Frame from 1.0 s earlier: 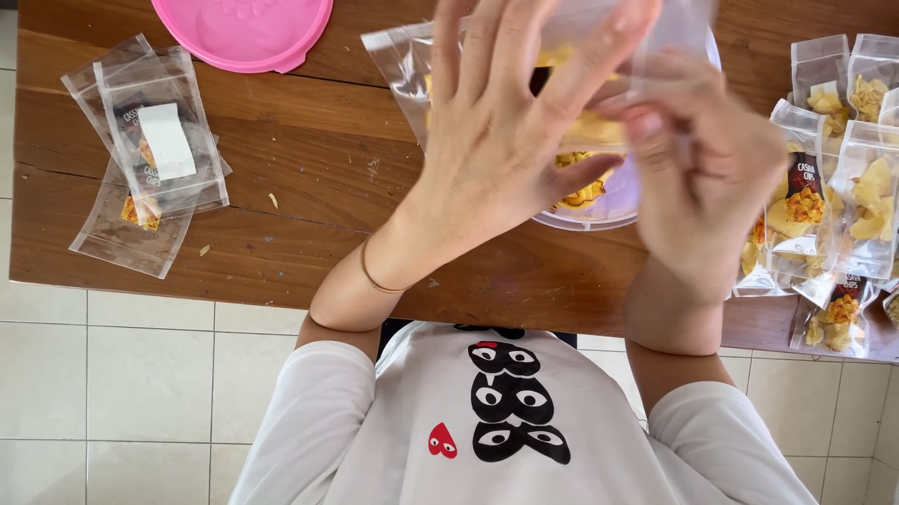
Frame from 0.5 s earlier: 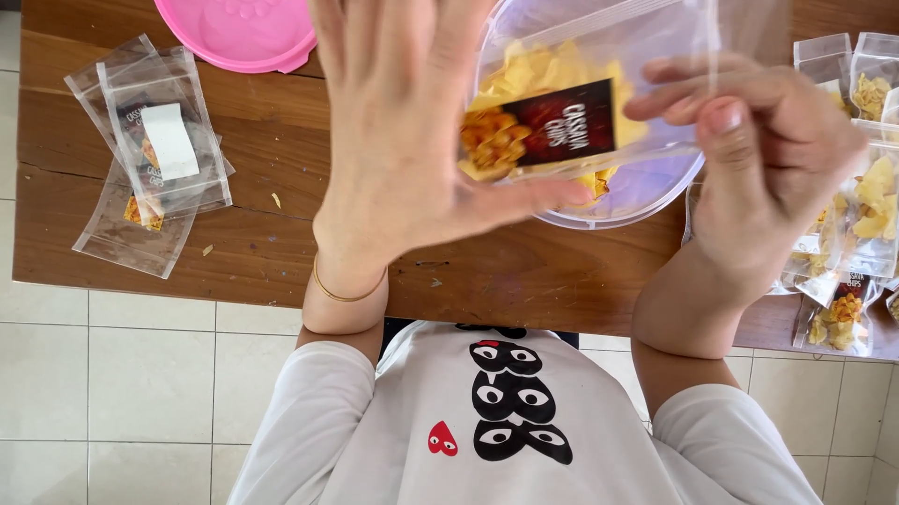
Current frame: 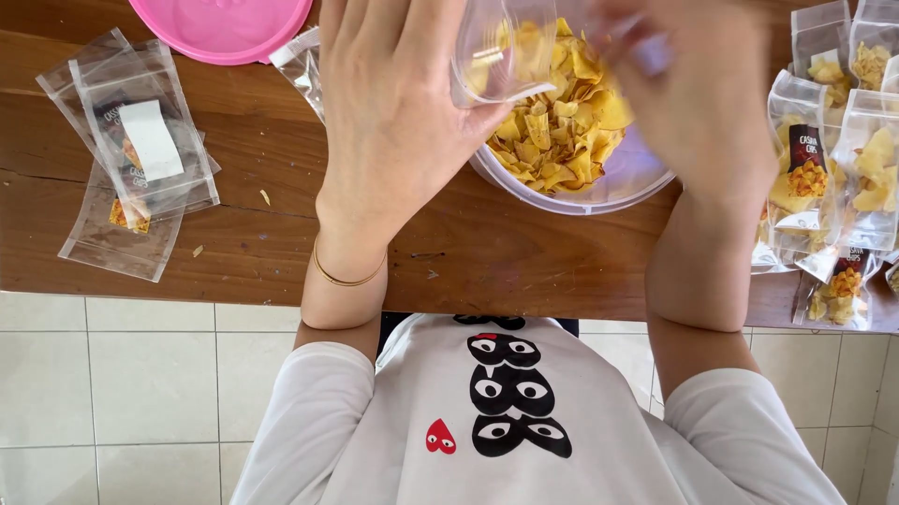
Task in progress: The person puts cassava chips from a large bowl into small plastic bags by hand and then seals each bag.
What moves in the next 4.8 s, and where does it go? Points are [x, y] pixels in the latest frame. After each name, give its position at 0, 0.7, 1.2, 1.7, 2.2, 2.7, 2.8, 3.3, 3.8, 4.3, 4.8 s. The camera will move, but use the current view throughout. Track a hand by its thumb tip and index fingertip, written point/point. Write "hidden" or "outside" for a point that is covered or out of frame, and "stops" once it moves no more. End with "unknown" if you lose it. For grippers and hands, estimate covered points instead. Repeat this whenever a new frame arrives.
clear zip bag with cassava chips label: [428, 67] [453, 76] [458, 79] [455, 78] [437, 87] [478, 83] [480, 82] [471, 77] [463, 58] [466, 64] [464, 69]
small pinch of yellow cassava chips: hidden hidden hidden hidden [612, 76] [576, 67] hidden hidden hidden hidden hidden
left hand: [498, 43]/outside [525, 83]/[511, 14] [532, 87]/[518, 29] [517, 95]/[511, 28] [493, 84]/outside [559, 67]/outside [561, 80]/outside [622, 93]/outside [537, 44]/outside [543, 54]/outside [567, 47]/outside
right hand: [602, 47]/[591, 31] [560, 176]/[568, 151] [568, 176]/[598, 145] [575, 172]/[608, 148] [605, 80]/[650, 46] [594, 63]/[647, 16] [645, 32]/[672, 10] [639, 22]/[646, 33] [585, 175]/[565, 151] [580, 122]/[596, 136] outside

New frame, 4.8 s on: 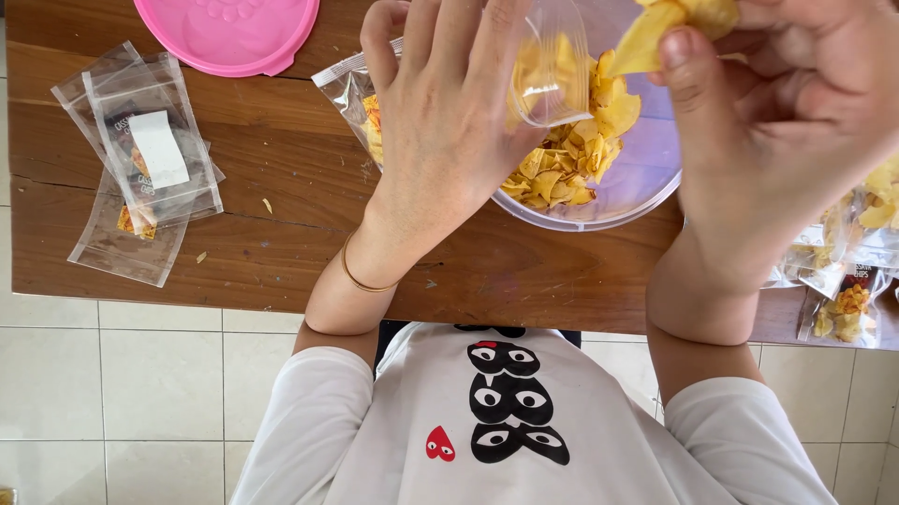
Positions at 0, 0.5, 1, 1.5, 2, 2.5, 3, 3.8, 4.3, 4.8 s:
clear zip bag with cassava chips label: [457, 87] [462, 89] [533, 185] [577, 163] [577, 161] [580, 161] [591, 167] [803, 189] [689, 180] [673, 178]
left hand: [559, 66]/outside [581, 71]/outside [571, 137]/[584, 71] [580, 92]/[587, 85] [579, 89]/[580, 88] [570, 97]/[572, 113] [577, 126]/[569, 94] [707, 334]/[742, 265] [682, 234]/[679, 168] [687, 312]/[720, 305]
right hand: [672, 11]/[729, 9] [653, 74]/[616, 57] [665, 99]/[653, 99] [642, 78]/[616, 115] [619, 78]/[606, 126] [682, 72]/[636, 136] [651, 94]/[636, 120] [811, 234]/[794, 234] [762, 209]/[762, 204] [733, 281]/[734, 268]

